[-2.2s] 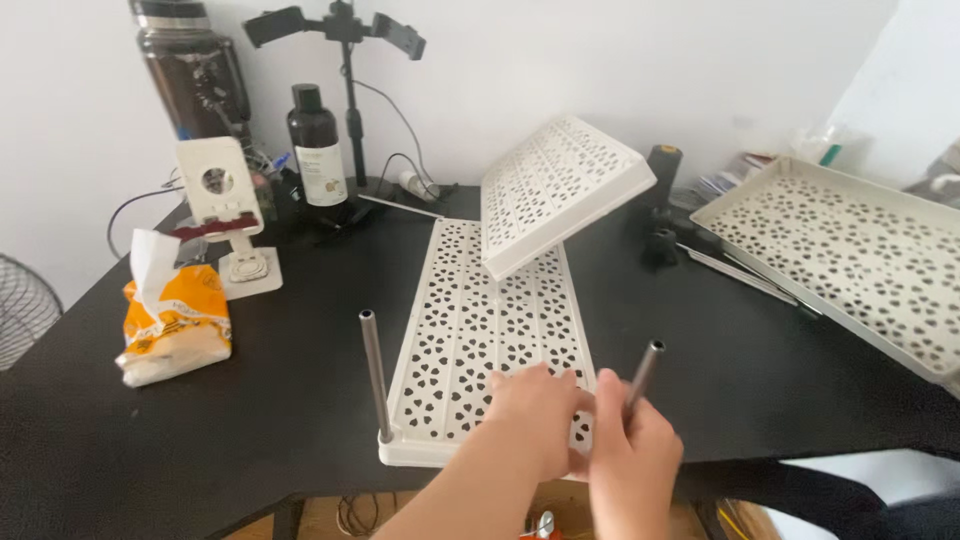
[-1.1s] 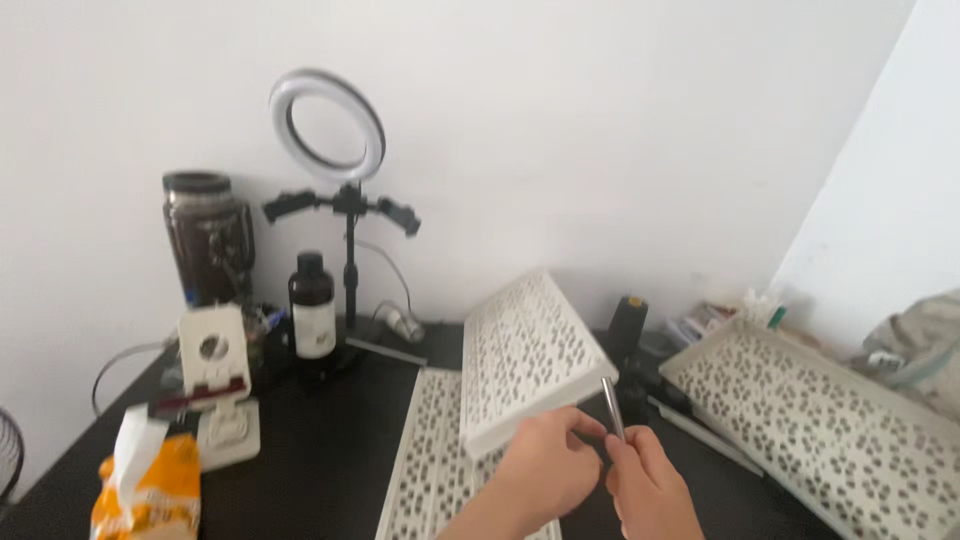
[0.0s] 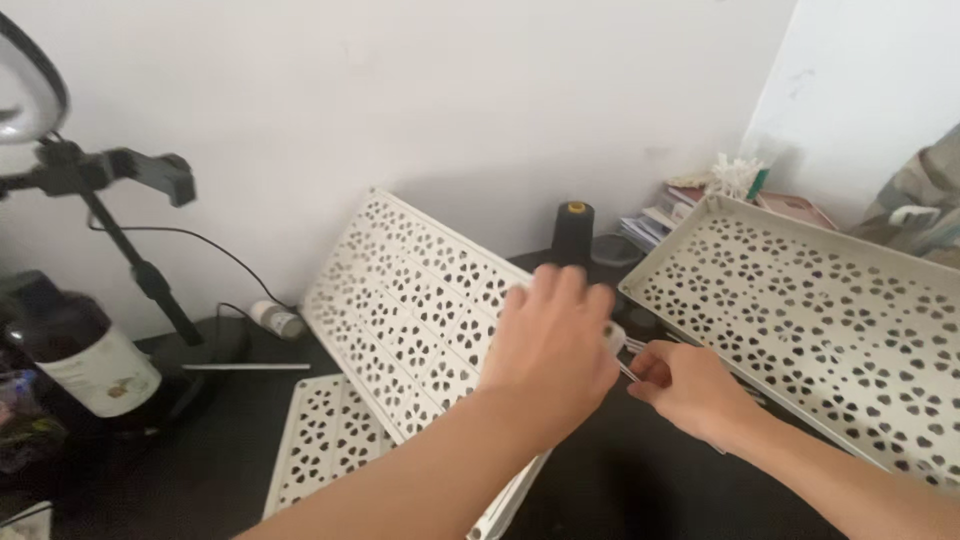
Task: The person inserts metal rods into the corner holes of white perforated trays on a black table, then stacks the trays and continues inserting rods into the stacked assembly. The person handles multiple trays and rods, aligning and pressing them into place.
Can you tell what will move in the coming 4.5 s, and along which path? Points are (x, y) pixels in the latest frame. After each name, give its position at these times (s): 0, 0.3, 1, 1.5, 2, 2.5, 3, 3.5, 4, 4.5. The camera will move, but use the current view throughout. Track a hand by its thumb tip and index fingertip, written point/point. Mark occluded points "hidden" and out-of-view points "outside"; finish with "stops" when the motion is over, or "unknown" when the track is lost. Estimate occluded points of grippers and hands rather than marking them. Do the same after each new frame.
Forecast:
metal rod: (648, 378) (651, 381) (659, 386) (668, 372) (654, 380) hidden hidden hidden hidden hidden
left hand: (602, 346)/(596, 316) (638, 435)/(629, 424) (627, 476)/(618, 423) (659, 462)/(645, 423) outside/(605, 525) outside outside outside outside outside
right hand: (632, 389)/(644, 381) (653, 405)/(662, 398) (659, 398)/(663, 380) (680, 388)/(672, 363) (633, 445)/(629, 410) outside outside outside outside outside

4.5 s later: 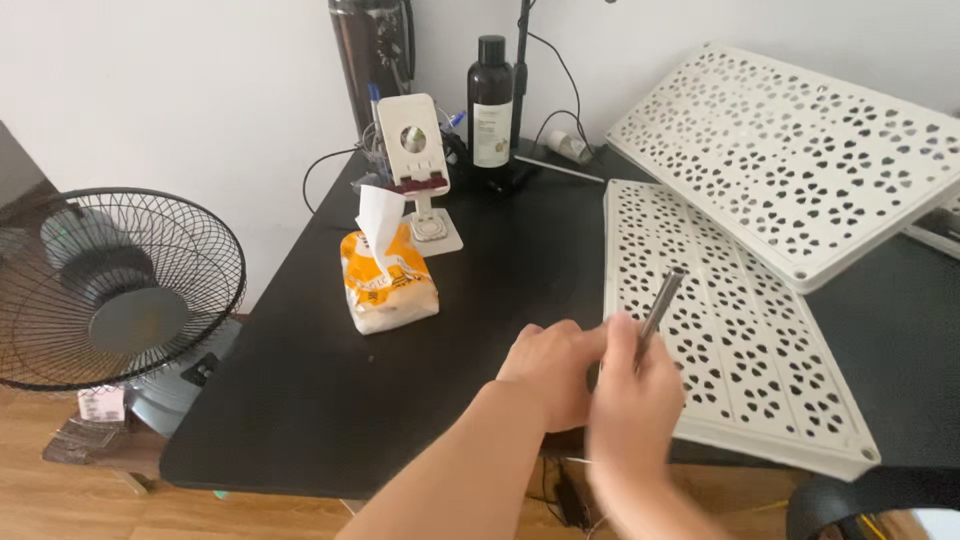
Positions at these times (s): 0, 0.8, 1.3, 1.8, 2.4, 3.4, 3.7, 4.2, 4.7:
metal rod: (648, 330) (658, 338) (656, 338) (655, 339) (655, 323) (721, 312) (785, 270) outside outside
left hand: (612, 403)/(620, 355) (627, 422)/(610, 374) (615, 418)/(599, 375) (607, 409)/(616, 357) (629, 429)/(598, 386) (643, 455)/(647, 364) (721, 374)/(691, 361) (877, 227)/(862, 226) outside
right hand: (625, 320)/(604, 357) (622, 318)/(637, 376) (617, 325)/(618, 374) (625, 334)/(595, 365) (613, 330)/(644, 372) (679, 265)/(738, 329) (744, 240)/(794, 298) outside outside

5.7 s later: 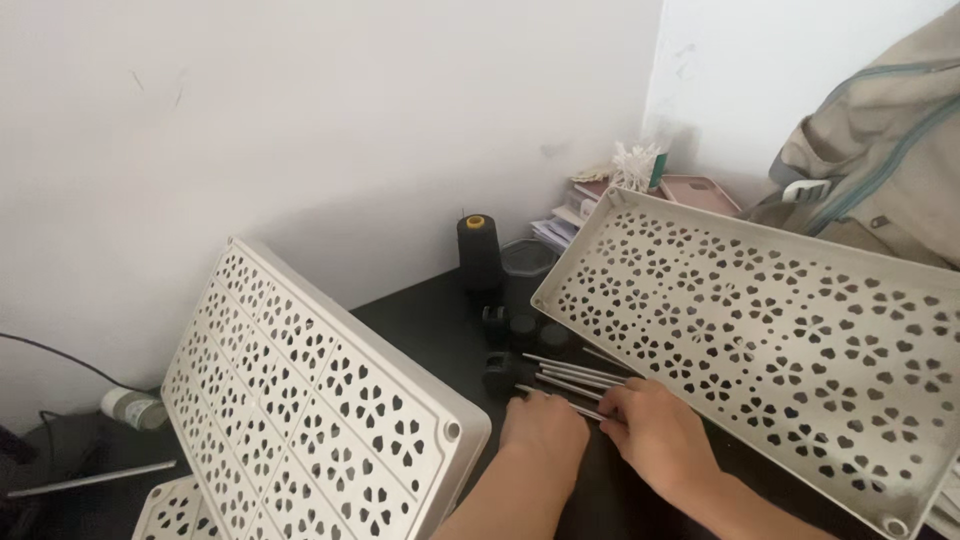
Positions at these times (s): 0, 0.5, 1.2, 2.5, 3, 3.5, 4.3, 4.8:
white perforated tray: (315, 420) (315, 420) (315, 420) (354, 385) (319, 332) (440, 110) hidden outside
left hand: (558, 469)/(557, 438) (545, 329)/(543, 322) outside (323, 483)/(320, 473) (273, 406)/(289, 433) (216, 184)/(354, 242) outside (428, 157)/(449, 147)
right hand: (606, 425)/(604, 407) (558, 349)/(563, 325) outside (466, 340)/(524, 332) (439, 272)/(503, 290) (745, 86)/(810, 116) unknown

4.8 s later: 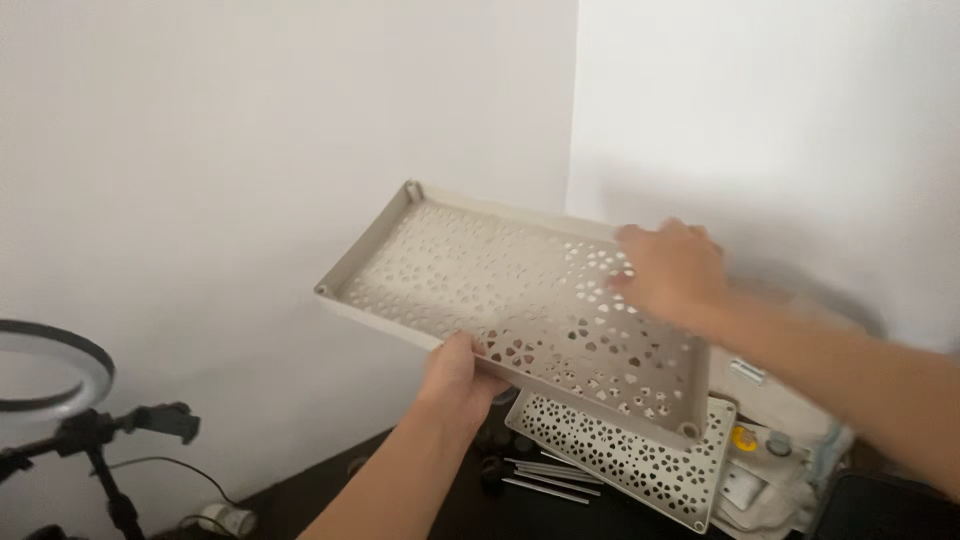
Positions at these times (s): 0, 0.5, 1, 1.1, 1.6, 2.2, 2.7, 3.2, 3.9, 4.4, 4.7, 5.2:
white perforated tray: (518, 307) (599, 408) (598, 428) (594, 426) (599, 434) (600, 451) (520, 463) stops
metal rod: hidden (383, 451) (383, 451) (383, 451) (383, 451) (383, 451) (383, 451) (383, 451) (383, 444) (390, 436) (377, 443) (365, 437)
left hand: (478, 346)/(482, 339) (530, 438)/(533, 441) (550, 470)/(551, 461) (553, 469)/(548, 461) (550, 451)/(535, 454) (550, 420)/(549, 420) (452, 422)/(448, 425) (367, 506)/(357, 474) (400, 510)/(380, 486) (396, 505)/(385, 491) stops
right hand: (610, 280)/(619, 244) (646, 331)/(640, 331) (635, 373)/(630, 366) (638, 374)/(634, 367) (649, 384)/(644, 372) (636, 412)/(635, 392) (500, 417)/(504, 406) (408, 475)/(429, 437) (383, 445)/(388, 461) (391, 430)/(398, 452) (380, 435)/(389, 459) (373, 419)/(378, 441)

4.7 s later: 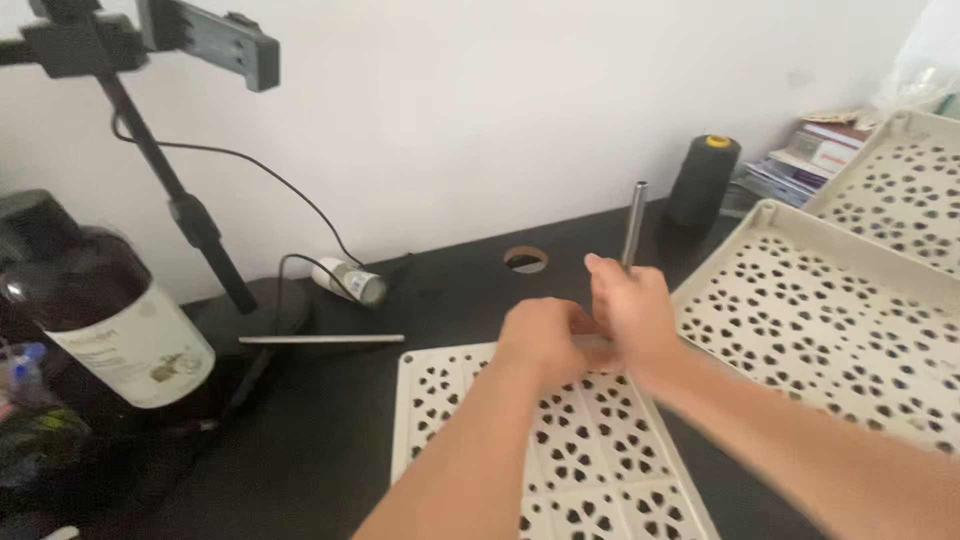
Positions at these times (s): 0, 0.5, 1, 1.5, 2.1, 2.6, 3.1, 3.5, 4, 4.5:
white perforated tray: (833, 330) (833, 330) (833, 330) (833, 330) (833, 330) (833, 330) (906, 413) (818, 397) outside (577, 531)
metal rod: (629, 258) (619, 237) (578, 305) (586, 284) (609, 283) (641, 294) stops
left hand: (611, 371)/(588, 345) (606, 372)/(579, 342) (608, 385)/(578, 350) (619, 385)/(586, 354) (616, 381)/(584, 351) (659, 375)/(635, 345) (748, 416)/(727, 410) (625, 342)/(621, 356) (408, 468)/(410, 458) (409, 497)/(417, 470)
right hand: (594, 260)/(609, 301) (596, 227)/(594, 267) (576, 310)/(574, 300) (578, 299)/(605, 299) (618, 282)/(623, 269) outside outside outside outside outside

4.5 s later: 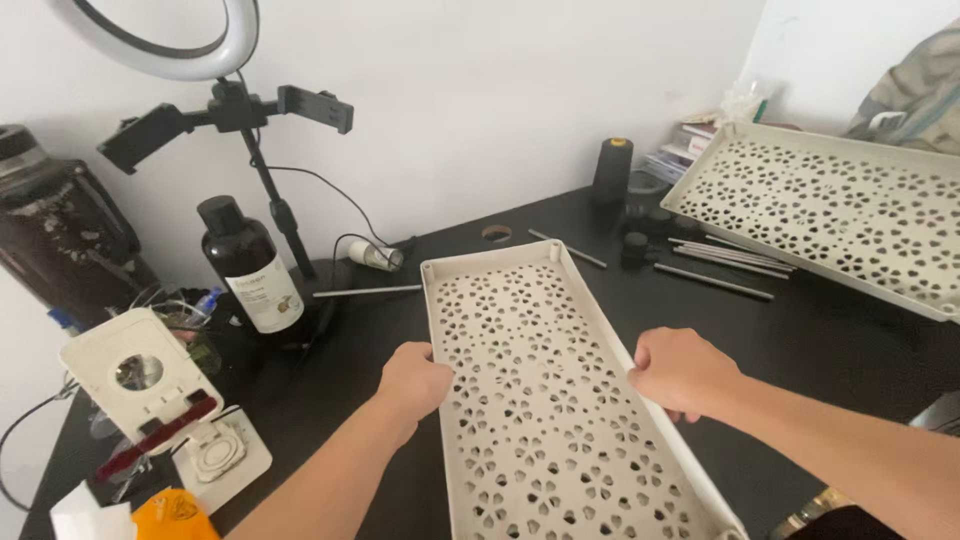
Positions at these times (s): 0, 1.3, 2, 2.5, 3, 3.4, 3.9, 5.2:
white perforated tray: (547, 397) (502, 298) (502, 298) (502, 298) (502, 298) (502, 298) hidden hidden
white perforated tray: (825, 210) (831, 243) (885, 205) (800, 189) (589, 315) (565, 371) (572, 379) (485, 239)
left hand: (446, 378)/(447, 370) (809, 252)/(787, 244) (808, 244)/(787, 240) (674, 184)/(653, 163) (478, 294)/(474, 287) (451, 343)/(449, 332) (474, 365)/(452, 355) outside
right hand: (636, 381)/(645, 381) (890, 204)/(893, 173) outside (951, 120)/(952, 130) (699, 284)/(709, 284) (656, 350)/(664, 357) (644, 349)/(664, 341) outside

